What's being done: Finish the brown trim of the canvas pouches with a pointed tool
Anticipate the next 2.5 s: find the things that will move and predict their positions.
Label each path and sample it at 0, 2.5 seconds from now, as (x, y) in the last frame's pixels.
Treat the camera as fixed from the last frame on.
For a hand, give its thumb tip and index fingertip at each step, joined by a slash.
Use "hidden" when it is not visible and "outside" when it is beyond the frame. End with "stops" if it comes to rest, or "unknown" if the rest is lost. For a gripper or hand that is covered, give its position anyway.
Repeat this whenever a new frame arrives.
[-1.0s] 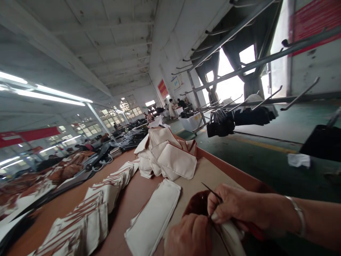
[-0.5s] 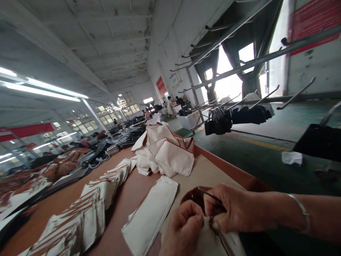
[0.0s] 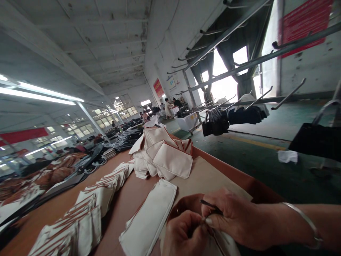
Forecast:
left hand: (206, 225)/(206, 233) (211, 235)/(208, 242)
right hand: (212, 222)/(213, 225) (219, 229)/(216, 232)

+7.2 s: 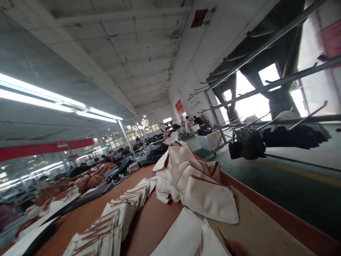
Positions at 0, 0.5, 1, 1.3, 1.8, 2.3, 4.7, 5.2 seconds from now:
pointed metal tool: hidden hidden outside outside (277, 252) (277, 254) outside (251, 242)

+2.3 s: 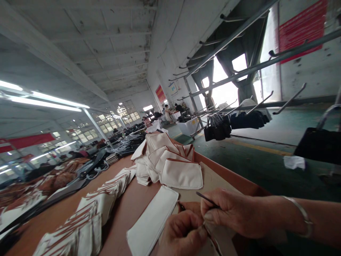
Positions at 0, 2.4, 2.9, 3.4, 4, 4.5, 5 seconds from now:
pointed metal tool: (209, 201) (220, 202) (193, 198) (204, 175) (208, 209) (212, 201) (213, 198)
canvas pouch with brown trim: (214, 240) (221, 242) (221, 243) (201, 231) (214, 252) (217, 244) (223, 241)
right hand: (210, 222)/(216, 221) (217, 229)/(226, 229) (198, 222)/(195, 212) (205, 196)/(207, 192) (214, 242)/(215, 236) (214, 227)/(217, 228) (215, 229)/(212, 225)

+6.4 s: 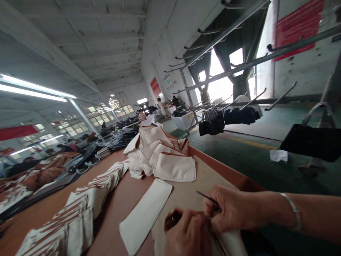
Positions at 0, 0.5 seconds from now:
left hand: (199, 226)/(208, 226) (199, 218)/(200, 229)
right hand: (215, 236)/(212, 226) (217, 236)/(219, 230)

